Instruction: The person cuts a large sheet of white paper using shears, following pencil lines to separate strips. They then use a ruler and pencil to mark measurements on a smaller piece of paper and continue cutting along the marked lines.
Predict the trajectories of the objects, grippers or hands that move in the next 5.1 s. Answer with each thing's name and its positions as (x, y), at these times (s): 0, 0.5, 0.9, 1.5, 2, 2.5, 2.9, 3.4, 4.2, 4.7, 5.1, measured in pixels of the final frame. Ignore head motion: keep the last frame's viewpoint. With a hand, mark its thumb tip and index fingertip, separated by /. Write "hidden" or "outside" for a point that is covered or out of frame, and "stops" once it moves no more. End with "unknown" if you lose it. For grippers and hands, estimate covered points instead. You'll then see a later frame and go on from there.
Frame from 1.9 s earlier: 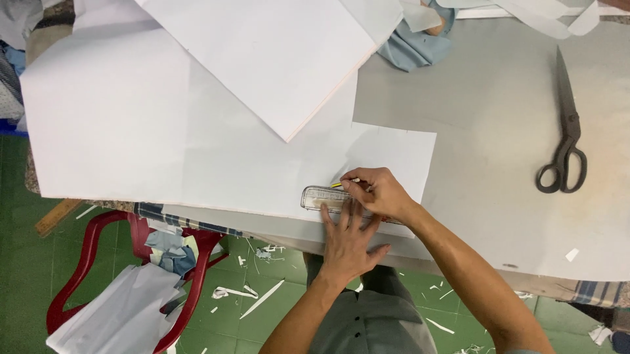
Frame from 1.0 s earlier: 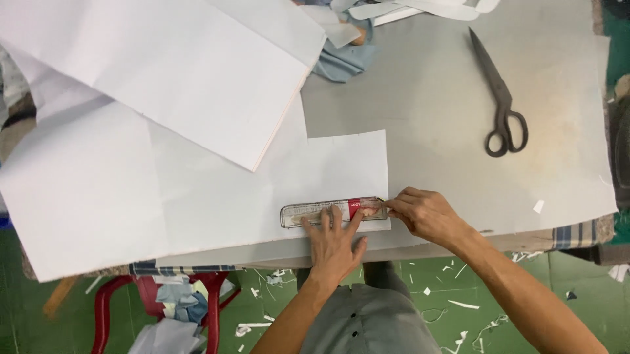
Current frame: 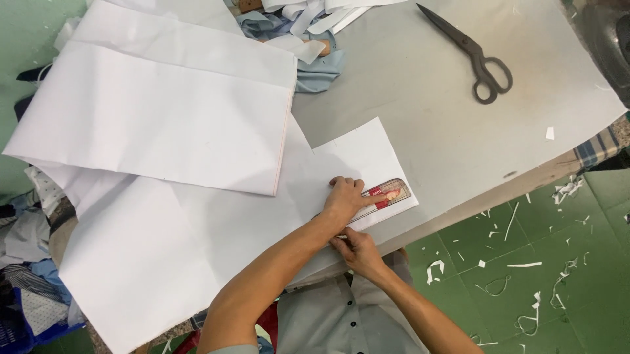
yellow and black pencil: (344, 237) (447, 165) (378, 156) (380, 156) (379, 155) (379, 156) (380, 155) (379, 156) (378, 156) (423, 181) (417, 190)
left hand: (340, 212)/(385, 196) (343, 218)/(384, 194) (361, 220)/(380, 193) (378, 227)/(356, 209) (378, 228)/(354, 210) (378, 227)/(354, 211) (381, 227)/(354, 211) (380, 227)/(352, 210) (376, 228)/(352, 213) (385, 227)/(359, 209) (382, 225)/(364, 204)
right hand: (333, 240)/(332, 237) (441, 177)/(432, 173) (393, 188)/(382, 171) (393, 190)/(384, 173) (392, 191)/(383, 173) (392, 191)/(384, 173) (392, 191)/(383, 172) (391, 189)/(383, 172) (391, 189)/(381, 172) (422, 184)/(416, 182) (416, 194)/(412, 192)

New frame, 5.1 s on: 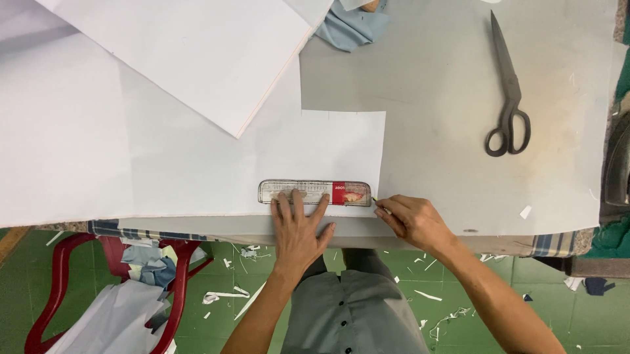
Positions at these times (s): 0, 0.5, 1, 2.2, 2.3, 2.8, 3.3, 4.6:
yellow and black pencil: (383, 207) (279, 195) (246, 187) (286, 217) (286, 216) (417, 229) (382, 223) (301, 141)
red and white rounded template strip: (315, 193) (310, 193) (301, 198) (321, 193) (322, 192) (315, 195) (317, 182) (318, 165)
left hand: (332, 223)/(326, 194) (330, 223)/(320, 197) (326, 223)/(315, 194) (281, 195)/(332, 194) (281, 195)/(331, 195) (289, 213)/(323, 194) (354, 215)/(343, 183) (361, 196)/(349, 171)
right hand: (380, 211)/(377, 207) (280, 198)/(278, 193) (240, 190)/(247, 187) (275, 215)/(275, 211) (274, 214)/(275, 212) (416, 233)/(417, 227) (376, 224)/(378, 220) (298, 142)/(296, 139)

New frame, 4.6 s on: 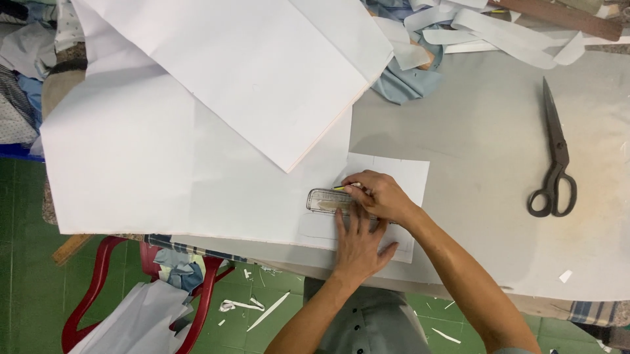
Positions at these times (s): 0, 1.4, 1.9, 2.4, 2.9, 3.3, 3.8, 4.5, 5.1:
yellow and black pencil: (346, 187) (325, 232) (448, 241) (418, 173) stops
left hand: (396, 242)/(387, 216) (357, 205)/(397, 219) (350, 204)/(391, 213) (357, 221)/(394, 212) (363, 237)/(356, 211) (359, 236)/(350, 210) stops
right hand: (345, 188)/(342, 184) (315, 225)/(314, 223) (438, 238)/(438, 236) (406, 207)/(408, 186) stops

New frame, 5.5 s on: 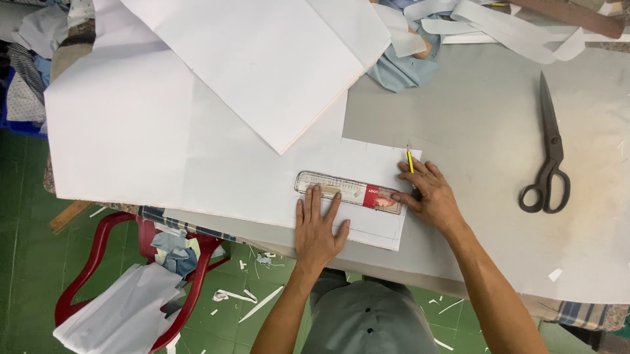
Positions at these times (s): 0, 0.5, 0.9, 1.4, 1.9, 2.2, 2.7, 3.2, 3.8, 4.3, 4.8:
yellow and black pencil: (411, 161) (411, 160) (410, 152) (286, 175) (304, 166) (411, 196) (312, 205) (480, 299) (465, 279) (375, 227) (310, 266)
red and white rounded template strip: (348, 193) (350, 193) (352, 193) (350, 197) (353, 195) (352, 194) (358, 195) (355, 187) outside outside outside
long wooden ruler: (69, 215) (69, 215) (69, 215) (69, 215) (69, 215) (69, 215) (69, 215) (69, 215) (69, 215) (73, 210) (135, 234)
left hand: (349, 220)/(340, 193) (348, 220)/(340, 193) (346, 218)/(339, 194) (346, 219)/(334, 195) (347, 222)/(339, 195) (332, 205)/(343, 193) (317, 189)/(349, 194) (324, 193)/(342, 187) (370, 144)/(360, 107) (116, 214)/(97, 196) (130, 265)/(124, 265)
right hand: (393, 197)/(400, 178) (393, 196)/(400, 177) (400, 179)/(391, 164) (278, 179)/(285, 178) (308, 173)/(305, 168) (401, 200)/(398, 195) (307, 204)/(307, 198) (478, 297)/(481, 292) (459, 278)/(457, 266) (366, 241)/(365, 229) (302, 275)/(299, 264)

